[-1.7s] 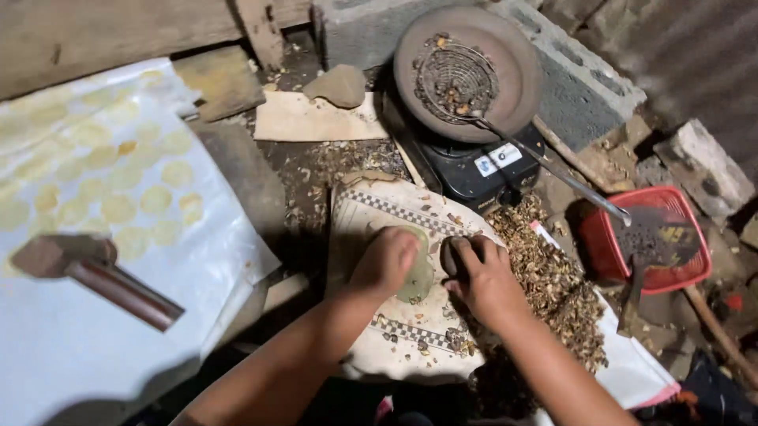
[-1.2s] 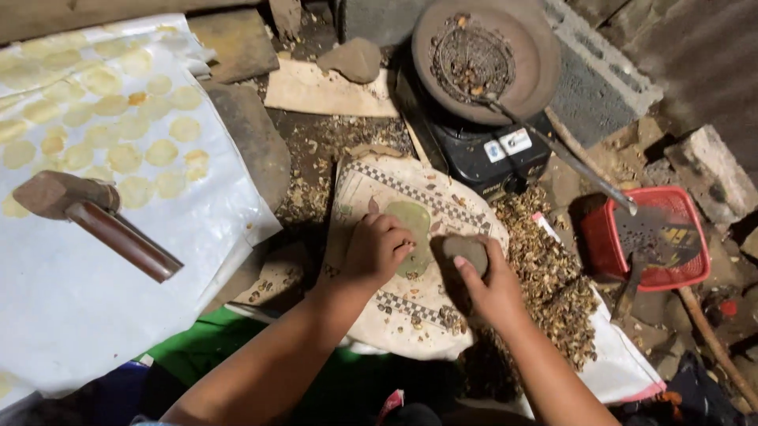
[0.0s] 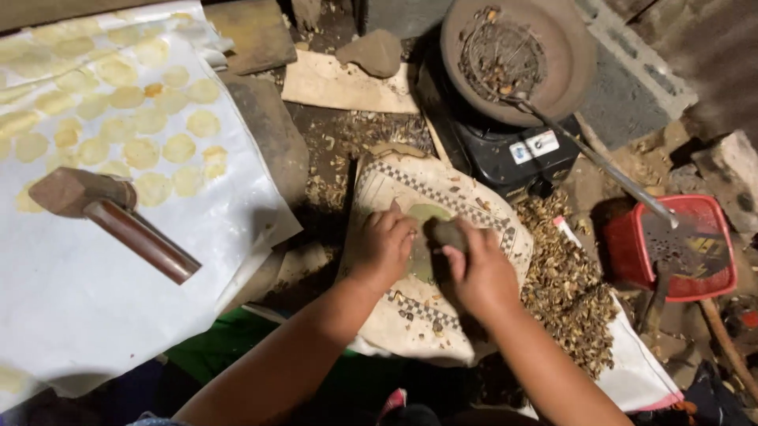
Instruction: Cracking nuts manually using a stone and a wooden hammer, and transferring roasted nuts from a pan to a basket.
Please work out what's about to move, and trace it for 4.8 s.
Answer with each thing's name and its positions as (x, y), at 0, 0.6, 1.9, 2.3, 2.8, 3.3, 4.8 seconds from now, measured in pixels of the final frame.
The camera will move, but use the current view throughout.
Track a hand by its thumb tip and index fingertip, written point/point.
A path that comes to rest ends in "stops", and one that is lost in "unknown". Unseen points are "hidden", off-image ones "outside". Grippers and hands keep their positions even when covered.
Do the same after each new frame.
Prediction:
round grey stone: (448, 235) (427, 237) (439, 224) (427, 239) (435, 222) (435, 230) (436, 213)
left hand: (412, 238)/(415, 228) (408, 249)/(406, 230) (403, 240)/(407, 231) (403, 237)/(403, 230) (400, 235)/(404, 226) (410, 237)/(407, 222) (408, 228)/(404, 203)
right hand: (444, 247)/(456, 217) (426, 254)/(428, 227) (437, 234)/(447, 204) (426, 257)/(424, 227) (437, 236)/(444, 205) (433, 246)/(439, 212) (438, 224)/(444, 195)

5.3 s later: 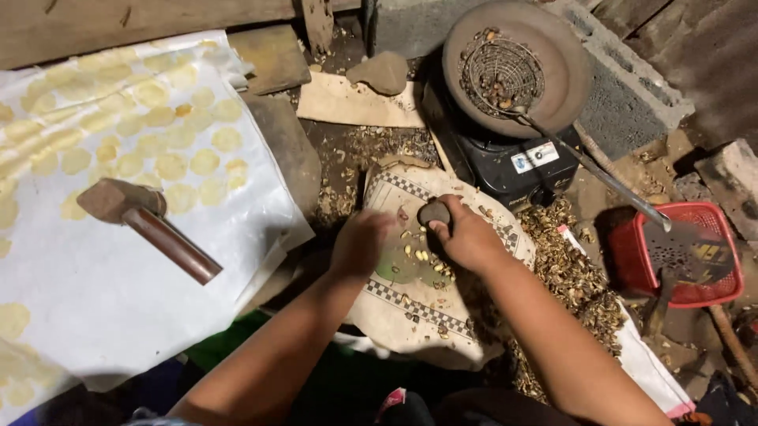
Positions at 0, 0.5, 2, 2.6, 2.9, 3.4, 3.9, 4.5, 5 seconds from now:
round grey stone: (435, 215) (420, 215) (429, 213) (486, 241) (493, 249) stops
left hand: (387, 227)/(393, 226) (403, 215)/(404, 208) (392, 276)/(395, 266) (412, 243)/(415, 247) (446, 269)/(443, 270) (445, 285)/(446, 283) (397, 273)/(399, 281) (409, 259)/(411, 261) (419, 285)/(417, 283)
right hand: (434, 227)/(439, 204) (422, 228)/(424, 202) (431, 225)/(433, 199) (471, 260)/(476, 231) (457, 281)/(456, 276) (470, 284)/(468, 274) (458, 278)/(450, 277) (428, 231)/(429, 233) (432, 230)/(428, 237)

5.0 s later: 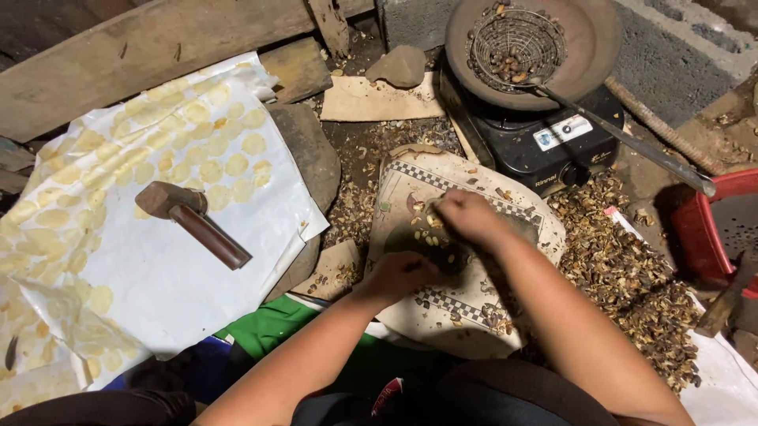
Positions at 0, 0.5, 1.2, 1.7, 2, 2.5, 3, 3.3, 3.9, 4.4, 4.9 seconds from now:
hammer with brown handle: (192, 220) (192, 220) (192, 220) (192, 220) (192, 220) (192, 220) (192, 220) (187, 209) (280, 201) (229, 176) (208, 146)
white plastic sheet with yellow chips: (163, 217) (163, 217) (163, 217) (163, 217) (163, 217) (163, 217) (163, 217) (57, 236) (99, 213) (120, 224) (120, 224)
handful of pale nut kernels: (428, 230) (428, 230) (420, 220) (419, 232) (425, 230) (365, 259) (162, 197) (76, 170) hidden hidden hidden
left hand: (432, 272)/(432, 270) (408, 213)/(408, 218) (410, 209)/(418, 205) (421, 234)/(423, 225) (423, 234)/(423, 229) (408, 222)/(420, 221) (71, 177)/(85, 171) (136, 171)/(130, 160) (202, 184)/(203, 184) (173, 191)/(172, 185) (186, 187)/(187, 186)
right hand: (436, 214)/(434, 222) (452, 227)/(448, 223) (426, 237)/(428, 233) (417, 241)/(418, 238) (432, 246)/(433, 238) (405, 254)/(374, 237) (201, 252)/(229, 205) (173, 224)/(188, 215) (257, 212)/(290, 199) (212, 189)/(236, 182) (186, 158)/(190, 184)

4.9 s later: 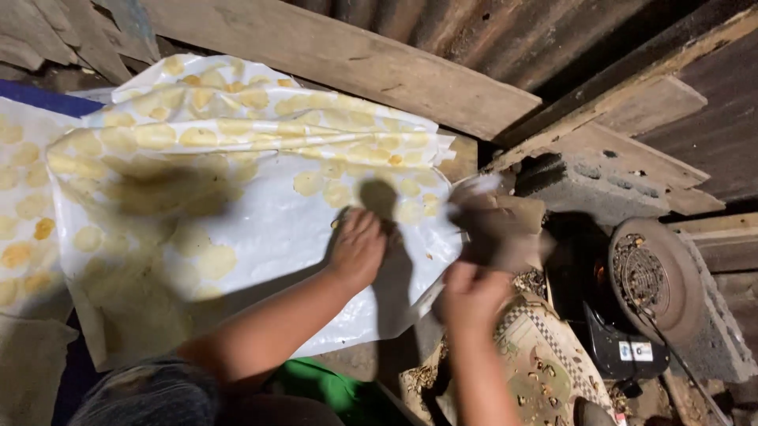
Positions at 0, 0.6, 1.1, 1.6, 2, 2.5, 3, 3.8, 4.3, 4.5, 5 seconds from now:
hammer with brown handle: (488, 251) (411, 251) (434, 242) (395, 242) (497, 246) (408, 239) (464, 219) (470, 242) (384, 233) (353, 257) (446, 198)
left hand: (390, 240)/(386, 236) (355, 243)/(354, 231) (365, 241)/(362, 238) (335, 246)/(335, 241) (371, 237)/(369, 231) (319, 241)/(320, 235) (332, 237)/(337, 232) (333, 248)/(341, 239) (307, 241)/(308, 224) (288, 247)/(288, 237) (323, 225)/(315, 223)
right hand: (465, 249)/(447, 269) (399, 256)/(415, 259) (414, 248)/(437, 247) (380, 252)/(400, 251) (470, 245)/(449, 275) (388, 247)/(418, 240) (441, 224)/(450, 244) (421, 251)/(428, 274) (368, 241)/(384, 249) (344, 267)/(364, 261) (409, 206)/(397, 225)

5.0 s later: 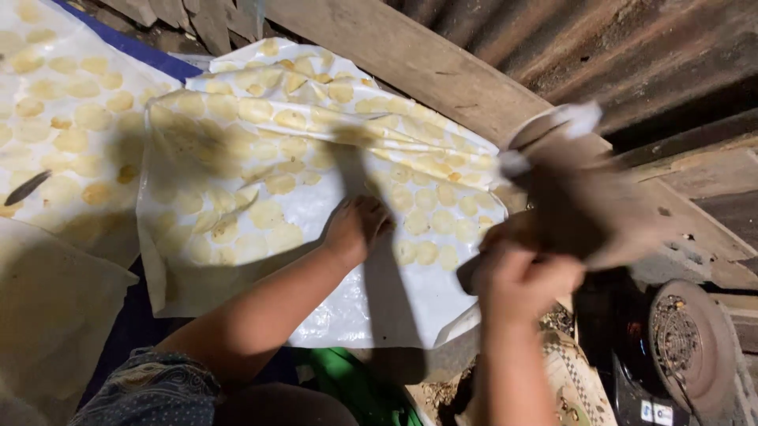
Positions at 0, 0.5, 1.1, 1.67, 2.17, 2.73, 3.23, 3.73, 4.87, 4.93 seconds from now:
hammer with brown handle: (557, 225) (454, 221) (411, 226) (473, 188) (394, 195) (427, 248) (429, 273) stops
wire skimmer with long handle: (683, 391) (683, 391) (683, 391) (683, 391) (683, 391) (683, 391) (683, 391) (683, 391) (670, 381) (671, 380)
left hand: (390, 224)/(383, 221) (368, 226)/(376, 217) (343, 259)/(347, 248) (358, 215)/(359, 189) (340, 211)/(339, 204) (314, 259)/(332, 234) (295, 268)/(302, 239) (401, 317)/(451, 307) outside outside
right hand: (519, 225)/(499, 240) (446, 225)/(465, 231) (398, 235)/(414, 241) (445, 195)/(452, 205) (385, 209)/(402, 216) (416, 249)/(436, 254) outside/(615, 415) outside outside outside

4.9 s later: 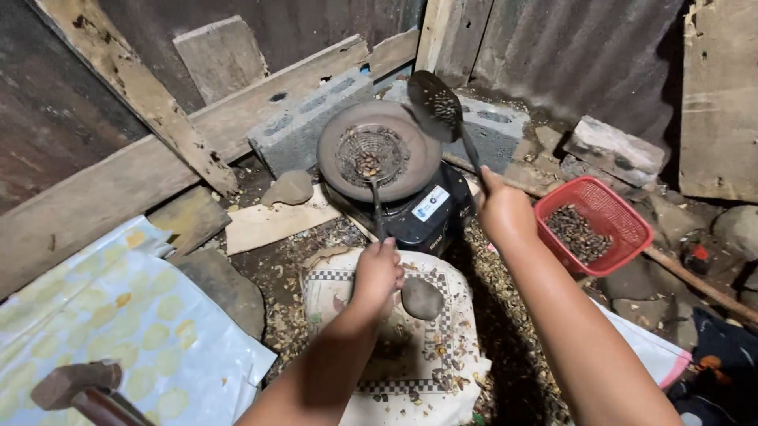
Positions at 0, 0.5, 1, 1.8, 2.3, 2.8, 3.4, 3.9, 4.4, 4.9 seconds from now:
wire skimmer with long handle: (375, 193) (313, 183) (297, 201) (324, 199) (379, 199) (375, 204) (375, 204) (408, 184) (408, 177) (397, 171)
slotted metal spatula: (450, 121) (399, 130) (384, 173) (412, 138) (594, 228) (589, 223) stops
left hand: (387, 233)/(395, 246) (313, 255)/(326, 257) (292, 271)/(308, 270) (319, 249)/(333, 257) (369, 240)/(377, 251) (326, 348)/(328, 339) (383, 352)/(383, 343) (371, 343)/(372, 331) (377, 345)/(384, 326) (382, 325)/(382, 319)
right hand: (487, 195)/(484, 173) (452, 191)/(453, 184) (425, 202)/(415, 207) (449, 200)/(445, 183) (563, 265)/(561, 263) (337, 321)/(342, 314) (399, 286)/(409, 283) (452, 235)/(448, 226) (412, 172)/(419, 168) (375, 163)/(383, 146)

